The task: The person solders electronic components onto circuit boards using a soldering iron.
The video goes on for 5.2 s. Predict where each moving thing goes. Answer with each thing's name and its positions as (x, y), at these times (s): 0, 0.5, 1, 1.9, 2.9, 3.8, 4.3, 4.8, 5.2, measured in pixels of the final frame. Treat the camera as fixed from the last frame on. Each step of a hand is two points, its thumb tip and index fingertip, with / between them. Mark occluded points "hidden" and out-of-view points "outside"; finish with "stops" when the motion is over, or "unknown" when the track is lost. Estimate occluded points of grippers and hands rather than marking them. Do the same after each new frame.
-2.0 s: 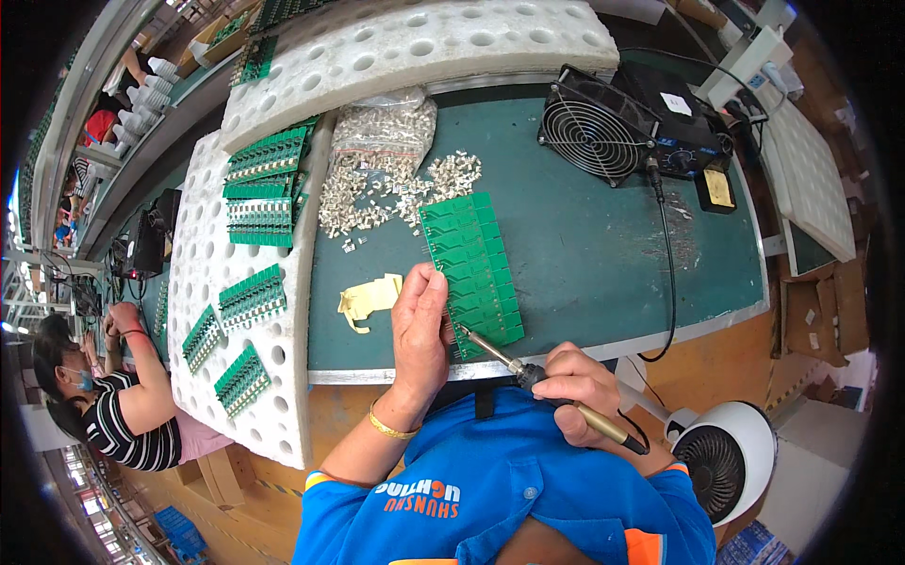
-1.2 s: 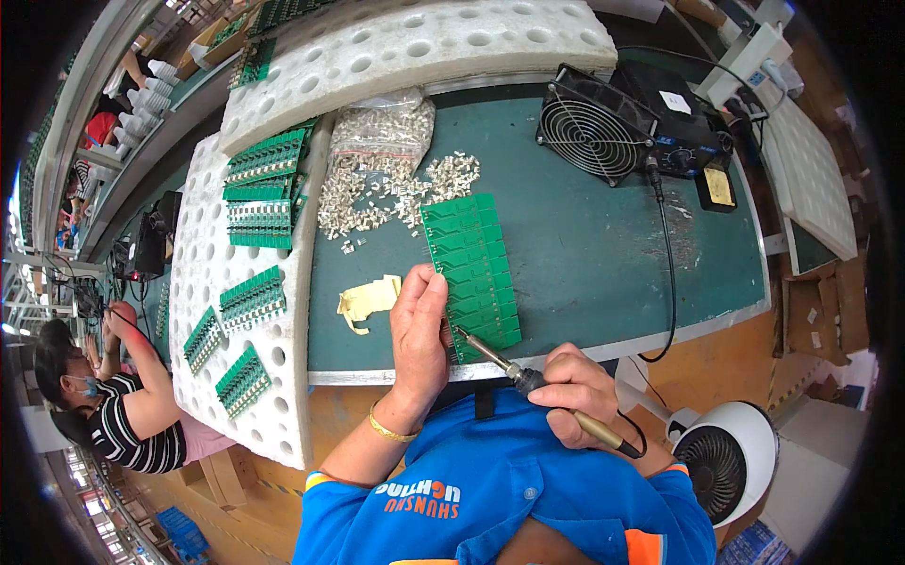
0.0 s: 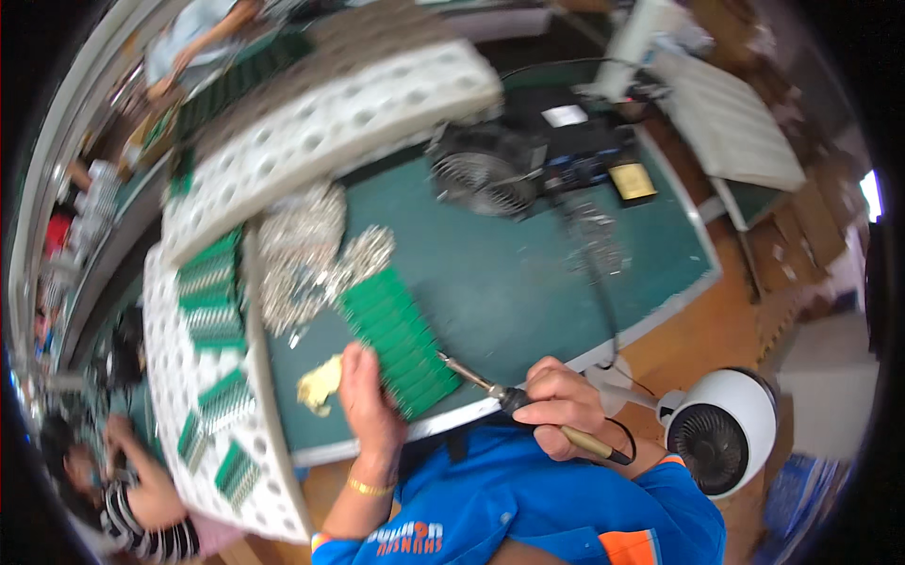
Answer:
soldering iron: (518, 403) (680, 208) (664, 225) (465, 421) (479, 423) (490, 393) (478, 352) (470, 330) (467, 324)
green circuit board panel: (399, 343) (382, 335) (381, 327) (383, 334) (382, 338) (392, 337) (403, 338) (416, 343) (414, 342)
left hand: (361, 349)/(376, 350) (341, 342)/(357, 335) (344, 334)/(358, 323) (346, 343)/(368, 336) (347, 346)/(366, 343) (350, 346)/(372, 319) (361, 344)/(389, 329) (374, 348)/(403, 333) (376, 345)/(402, 335)
right hand: (529, 425)/(520, 410) (663, 184)/(665, 172) (664, 235)/(657, 216) (488, 454)/(473, 421) (486, 452)/(480, 432) (513, 448)/(497, 408) (466, 385)/(470, 369) (450, 363)/(456, 346) (451, 358)/(456, 339)

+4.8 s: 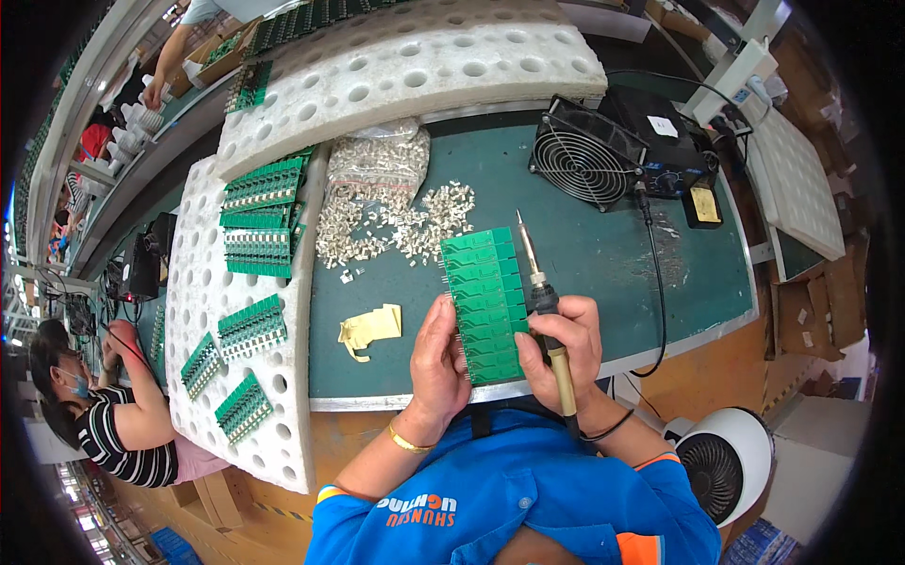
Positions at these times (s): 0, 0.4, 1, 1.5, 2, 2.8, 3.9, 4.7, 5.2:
soldering iron: (546, 304) (542, 298) (541, 296) (540, 296) (541, 295) (539, 298) (539, 296) (529, 299) (530, 314)
left hand: (439, 301)/(472, 292) (441, 298)/(470, 295) (468, 312)/(472, 295) (467, 316)/(471, 299) (467, 318)/(470, 305) (465, 312)/(471, 301) (438, 301)/(465, 308) stops
right hand: (514, 333)/(532, 316) (515, 329)/(532, 310) (520, 323)/(534, 307) (516, 325)/(531, 306) (517, 325)/(532, 306) (517, 326)/(531, 309) (518, 321)/(529, 304) (510, 328)/(519, 310) (502, 349)/(516, 333)

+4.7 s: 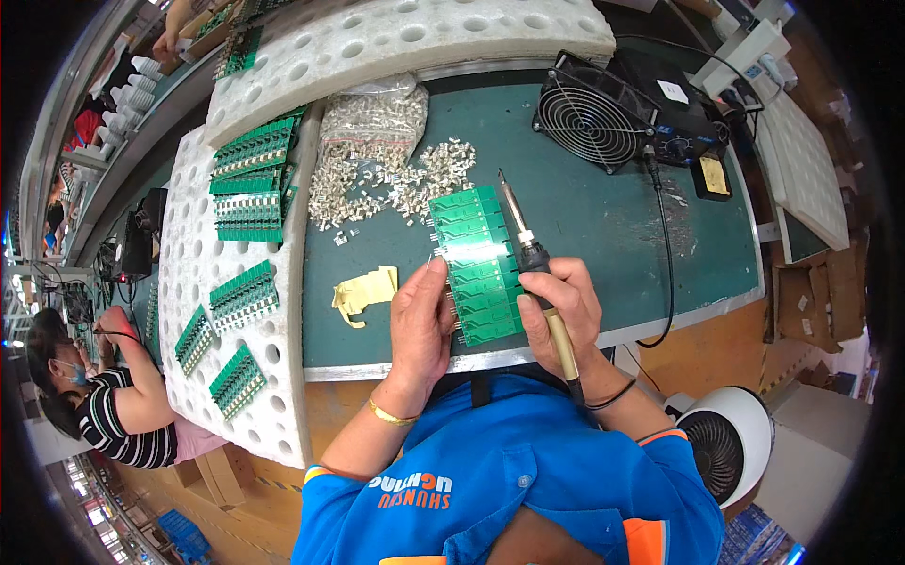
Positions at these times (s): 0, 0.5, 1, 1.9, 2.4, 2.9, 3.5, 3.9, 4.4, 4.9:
soldering iron: (534, 263) (536, 279) (515, 300) outside outside outside outside outside (575, 271) (514, 323)
green circuit board panel: (478, 264) (476, 271) (458, 265) (365, 12) outside outside outside outside outside hidden
left hand: (432, 257)/(462, 264) (436, 260)/(459, 268) (434, 254)/(454, 260) (391, 314)/(394, 299) (411, 348)/(402, 336) (429, 358)/(425, 345) (397, 354)/(392, 339) (345, 343)/(368, 349) (470, 337)/(483, 330) (501, 356)/(509, 340)
right hand: (514, 294)/(524, 275) (505, 317)/(520, 299) (503, 336)/(498, 325) (465, 18)/outside outside outside outside (541, 8)/(523, 0) (562, 306)/(553, 297) (488, 357)/(494, 352)

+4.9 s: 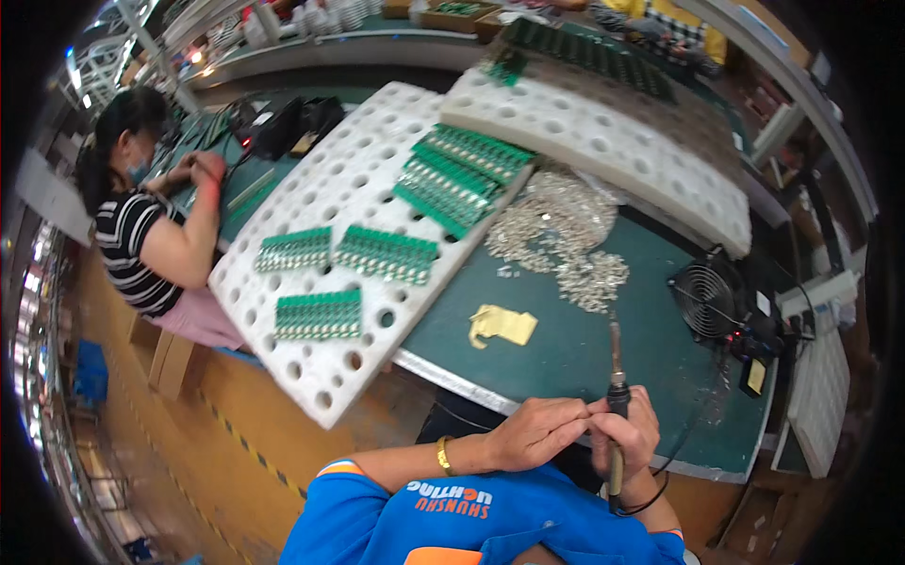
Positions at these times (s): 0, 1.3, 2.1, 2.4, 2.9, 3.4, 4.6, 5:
soldering iron: (618, 401) (441, 340) (379, 309) (383, 308) (530, 330) (683, 390) (698, 379) (686, 378)
green circuit board panel: (318, 314) (322, 318) (324, 320) (320, 319) (368, 292) (585, 308) (590, 356) (583, 360)
thin solder wire: hidden (259, 298) (262, 302) (258, 300) (304, 268) (583, 271) hidden hidden
left hand: (577, 425)/(582, 418) (269, 310)/(271, 319) (277, 313)/(279, 321) (272, 310)/(274, 319) (302, 274)/(303, 284) (563, 289)/(558, 287) (558, 295)/(551, 300) (550, 298)/(548, 304)
right hand: (583, 418)/(595, 415) (445, 378)/(430, 362) (387, 345)/(367, 327) (395, 344)/(375, 327) (513, 369)/(515, 355) (636, 417)/(668, 409) (657, 398)/(687, 397) (646, 399)/(675, 399)

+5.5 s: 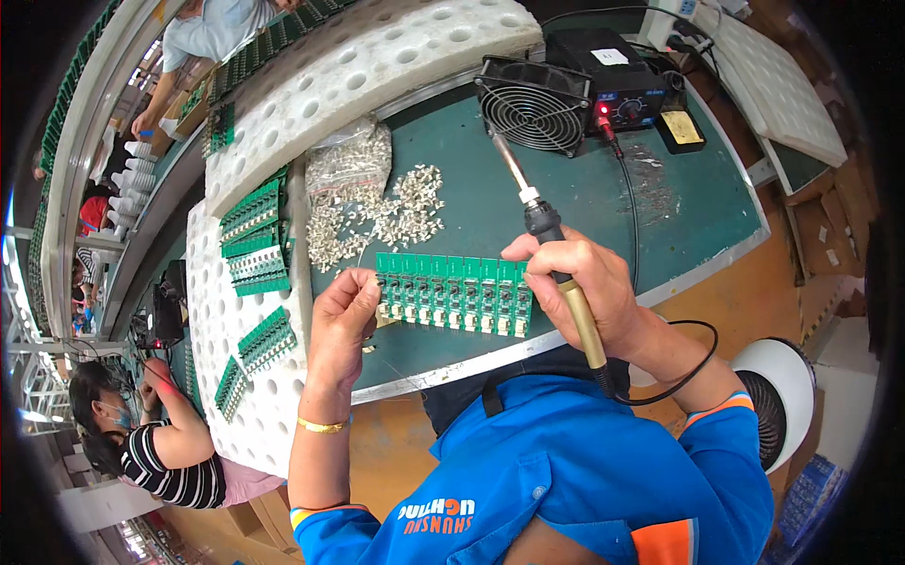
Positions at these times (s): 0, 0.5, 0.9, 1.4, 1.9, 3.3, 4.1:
soldering iron: (544, 226) (533, 217) (532, 214) (531, 225) (579, 249) (565, 290) (571, 292)
green circuit board panel: (454, 294) (449, 294) (437, 284) (442, 229) (499, 255) (509, 265) (509, 267)
thin solder wire: (359, 258) (351, 268) (384, 266) (433, 264) hidden hidden (454, 313)
left hand: (375, 280)/(379, 287) (367, 298)/(373, 303) (361, 296)/(367, 299) (388, 268)/(391, 267) (484, 317)/(494, 297) (520, 343)/(527, 327) (440, 332)/(448, 334)
right hand: (526, 273)/(534, 261) (520, 260)/(523, 250) (523, 253)/(522, 243) (511, 278)/(514, 255) (551, 286)/(563, 275) (558, 323)/(555, 310) (554, 321)/(557, 312)

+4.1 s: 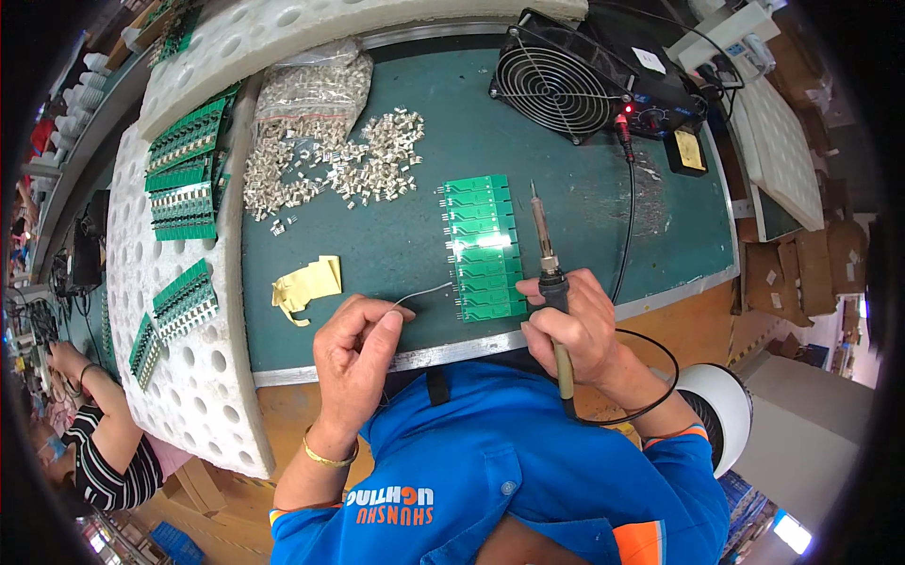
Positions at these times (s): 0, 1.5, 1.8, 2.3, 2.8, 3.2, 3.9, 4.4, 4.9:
soldering iron: (554, 292) (558, 260) (539, 242) (522, 242) (518, 241) (518, 240) (518, 240) (515, 242) (514, 250)
thin solder wire: (416, 294) (376, 237) (392, 221) (410, 211) (413, 210) (415, 210) stops
left hand: (398, 316)/(405, 317) (379, 244)/(374, 248) (388, 228)/(384, 231) (397, 226)/(394, 225) unknown
right hand: (526, 318)/(540, 314) (549, 308)/(549, 244) (526, 271)/(531, 238) (519, 257)/(519, 235) (515, 258)/(514, 234) (511, 255)/(514, 234) (512, 256)/(513, 233) (511, 259)/(514, 235) (505, 267)/(511, 241)

